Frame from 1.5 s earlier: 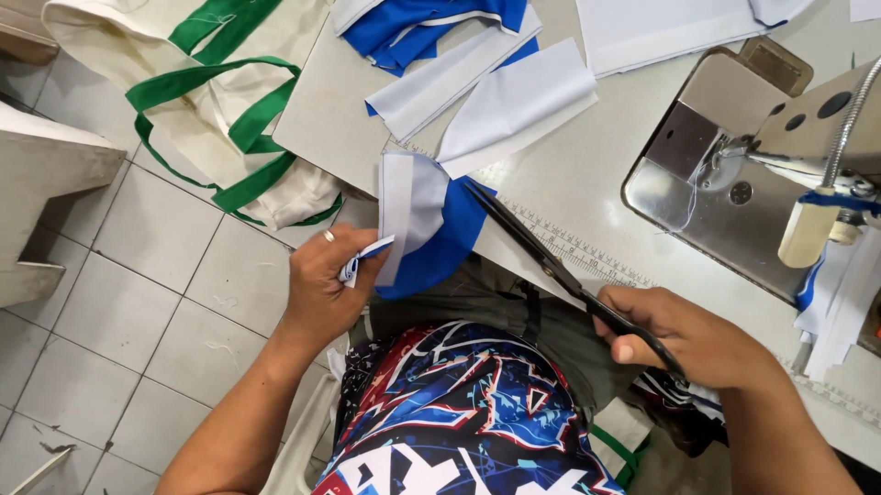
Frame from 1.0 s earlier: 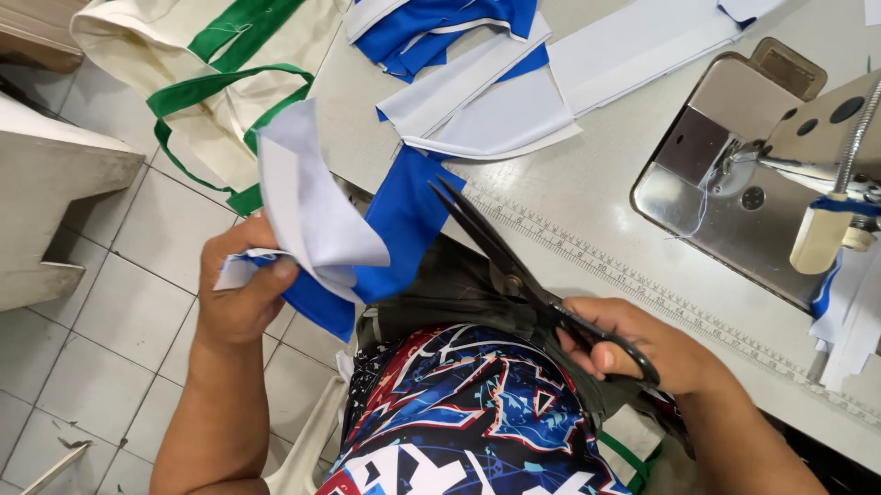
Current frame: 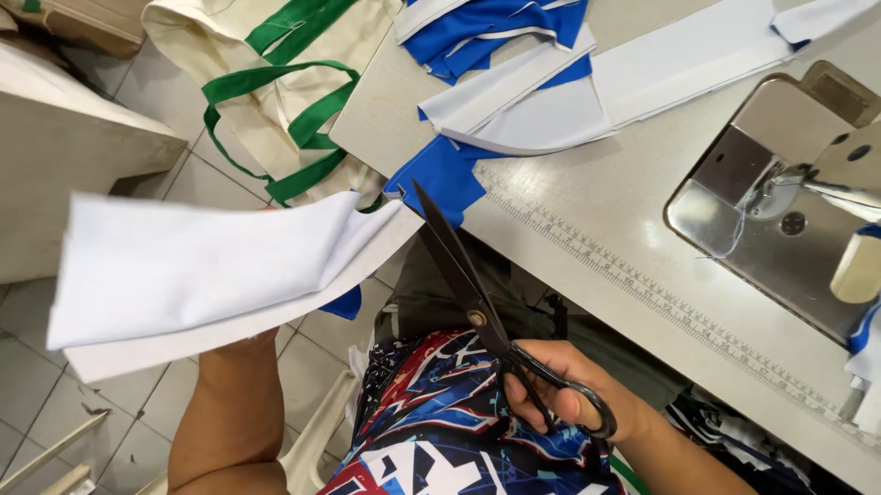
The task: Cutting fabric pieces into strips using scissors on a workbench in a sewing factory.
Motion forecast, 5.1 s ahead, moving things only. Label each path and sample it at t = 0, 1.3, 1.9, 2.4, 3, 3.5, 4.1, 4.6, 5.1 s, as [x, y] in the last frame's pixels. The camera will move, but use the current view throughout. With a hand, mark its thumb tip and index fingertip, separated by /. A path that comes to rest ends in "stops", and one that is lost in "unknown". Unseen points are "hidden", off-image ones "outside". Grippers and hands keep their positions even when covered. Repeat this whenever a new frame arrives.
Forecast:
black tailor's scissors: [489, 327] [663, 273] [677, 272] [680, 271] stops
bunch of white and blue fabric pieces: [227, 275] outside outside stops
white and blue fabric piece: [544, 121] [544, 121] [544, 121] [544, 121] [544, 121] [540, 138] [558, 187] [552, 181] [551, 179]
left hand: [308, 260]/[283, 219] outside [629, 73]/outside unknown
right hand: [565, 399]/[522, 404] [629, 344]/[673, 337] [636, 345]/[671, 334] [638, 340]/[670, 335] [643, 344]/[674, 337] [644, 343]/[675, 338] [649, 344]/[678, 338] [643, 342]/[673, 337] [643, 334]/[665, 330]

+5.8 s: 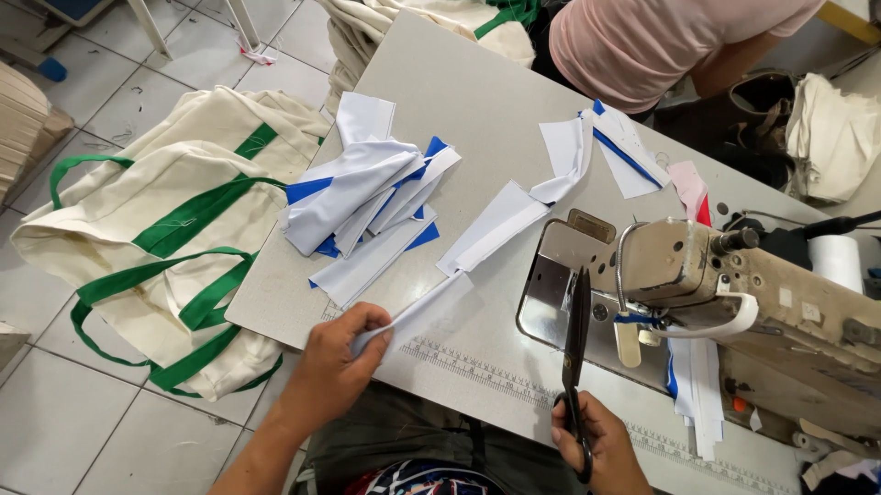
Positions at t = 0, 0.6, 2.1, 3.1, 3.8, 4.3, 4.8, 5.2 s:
black tailor's scissors: [573, 368] [515, 418] [518, 412] [481, 409] [523, 392] [527, 391] [549, 376] [543, 379]
white and blue fabric piece: [417, 313] [389, 333] [381, 369] [322, 401] [369, 276] [392, 215] stops
white and blue fabric piece: [491, 228] [491, 228] [491, 228] [491, 228] [491, 228] [491, 228] [459, 254] [424, 320]
white and blue fabric piece: [564, 158] [564, 158] [564, 158] [564, 158] [564, 158] [564, 158] [564, 158] [492, 259]
white and blue fabric piece: [626, 148] [626, 148] [626, 148] [626, 148] [626, 148] [626, 148] [626, 148] [577, 201]
white and blue fabric piece: hidden hidden hidden hidden [608, 133] [608, 133] [608, 133] [583, 147]
left hand: [390, 338]/[389, 334] [358, 379]/[379, 345] [334, 380]/[365, 376] [321, 429]/[317, 418] unknown
right hand: [552, 431]/[555, 420] [539, 484]/[532, 471] [561, 478]/[544, 469] [515, 464]/[520, 461] [545, 473]/[537, 446] [546, 465]/[538, 442] [564, 450]/[545, 427] [560, 454]/[541, 430]

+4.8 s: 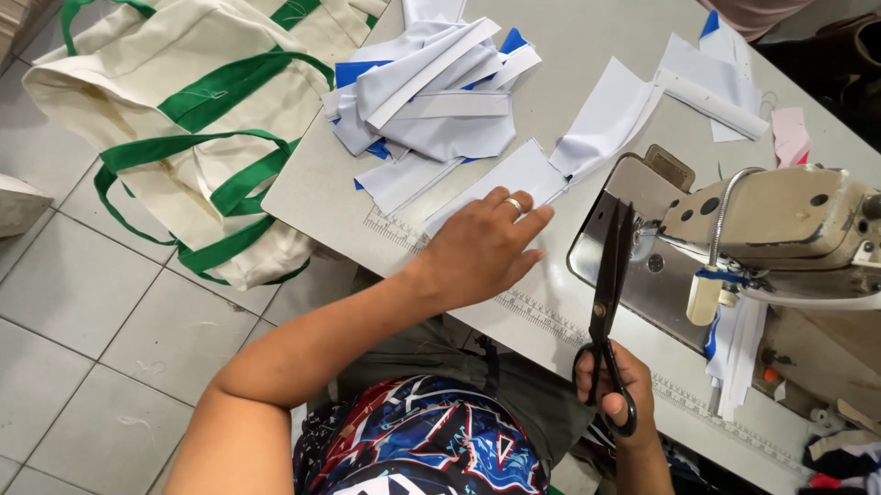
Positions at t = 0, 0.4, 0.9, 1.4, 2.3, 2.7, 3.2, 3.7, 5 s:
black tailor's scissors: [602, 325] [594, 327] [556, 369] [535, 348] [609, 379] [561, 334] [590, 277] [570, 375] [616, 264]
white and blue fabric piece: [512, 182] [461, 247] [442, 285] [434, 293] [499, 227] [450, 267] [437, 258] [437, 255] [431, 275]
white and blue fabric piece: [606, 121] [549, 192] [512, 208] [512, 208] [586, 145] [517, 183] hidden hidden hidden
white and blue fabric piece: [709, 89] [662, 139] [615, 144] [615, 144] [671, 99] [609, 109] [521, 187] [526, 200] [526, 200]
white and blue fabric piece: [727, 55] [711, 65] [682, 89] [682, 89] hidden hidden [614, 105] [631, 119] [631, 119]
left hand: [536, 254]/[536, 216] [478, 291]/[453, 273] [460, 293]/[442, 254] [459, 299]/[429, 262] [513, 255]/[506, 245] [455, 307]/[440, 303] [439, 283]/[456, 269] [463, 290]/[444, 266] [442, 301]/[434, 294]
right hand: [612, 400]/[583, 372] [606, 403]/[578, 375] [589, 420]/[586, 426] [555, 399]/[584, 405] [647, 431]/[635, 437] [593, 386]/[602, 391] [600, 338]/[639, 352] [606, 443]/[616, 443] [632, 305]/[653, 338]

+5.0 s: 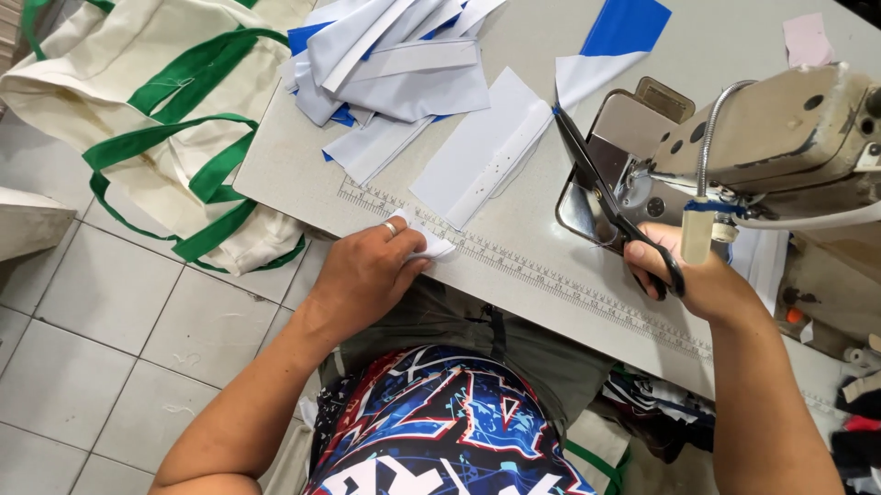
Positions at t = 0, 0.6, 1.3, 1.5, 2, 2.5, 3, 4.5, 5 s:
black tailor's scissors: [606, 203] [614, 190] [624, 256] [628, 261] [622, 264] [608, 275] stops
bunch of white and blue fabric pieces: [358, 39] [358, 39] [358, 39] [358, 39] [358, 39] [358, 39] [358, 39] [431, 10] [456, 25]
white and blue fabric piece: [417, 237] [389, 218] [488, 109] [496, 112] [527, 111] [508, 132] [508, 132] hidden hidden
white and blue fabric piece: hidden hidden hidden [527, 110] [492, 149] [487, 139] hidden hidden hidden
white and blue fabric piece: [482, 148] [482, 148] [539, 158] [545, 159] [596, 126] stops
left hand: [423, 259]/[413, 252] [420, 223]/[409, 216] [541, 97]/[540, 97] [537, 80]/[554, 73] [579, 58]/[614, 15] [398, 36]/[376, 12] [511, 113]/[502, 107] [456, 4]/outside outside
right hand: [625, 246]/[650, 280] [600, 241]/[642, 236] [605, 314]/[643, 326] [609, 328]/[644, 334] [606, 331]/[644, 334] [602, 341]/[638, 339] [600, 339]/[643, 342] [604, 341]/[640, 340] [605, 337]/[637, 335]

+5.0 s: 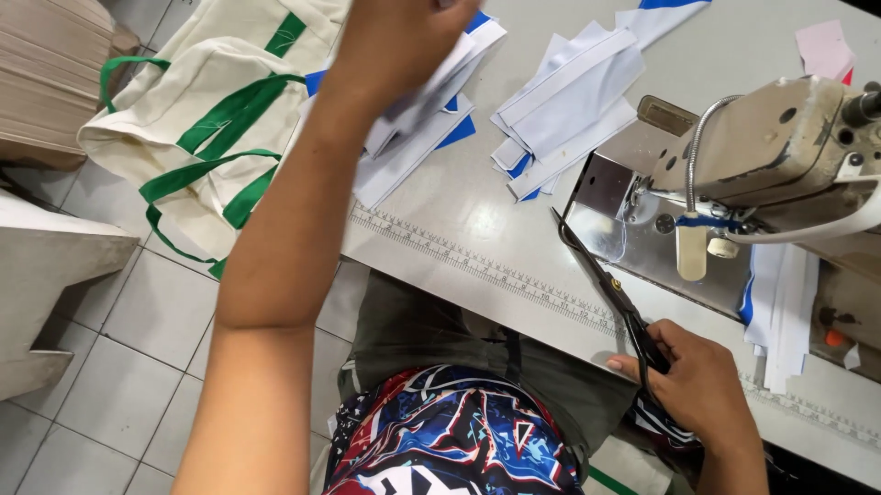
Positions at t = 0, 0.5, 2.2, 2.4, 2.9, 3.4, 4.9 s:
bunch of white and blue fabric pieces: [434, 69] [583, 55] [592, 90] [592, 90] [592, 90] [592, 90] hidden
blue fabric piece with white band: hidden hidden [439, 89] [439, 89] [448, 99] [482, 22] [585, 77]
left hand: outside/[445, 9] [565, 45]/outside [615, 9]/outside [574, 83]/[553, 77] [444, 109]/[424, 90] [494, 40]/[479, 52] [337, 37]/[348, 17]

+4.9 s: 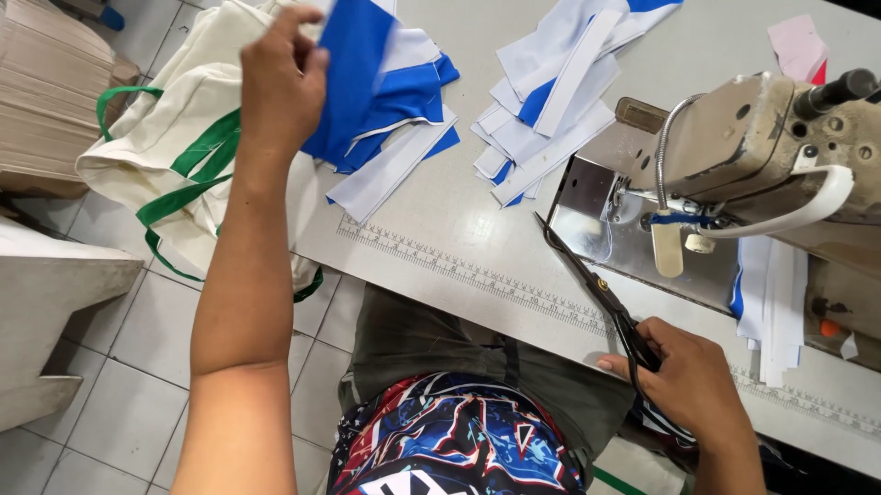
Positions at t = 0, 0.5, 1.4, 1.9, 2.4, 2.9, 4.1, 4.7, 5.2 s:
white fabric piece with blue corners: [394, 165] [394, 165] [394, 165] [474, 96] [555, 111] stops
blue and white fabric piece: [402, 96] [414, 93] [574, 71] [557, 60] [557, 60] hidden hidden hidden hidden
left hand: [322, 51]/[331, 31] [415, 123]/[392, 104] [571, 50]/[550, 22] [444, 116]/[462, 108] [393, 90]/[378, 70] [517, 7]/[474, 30] [450, 43]/[434, 37] [406, 41]/[410, 27] [395, 53]/[367, 35]

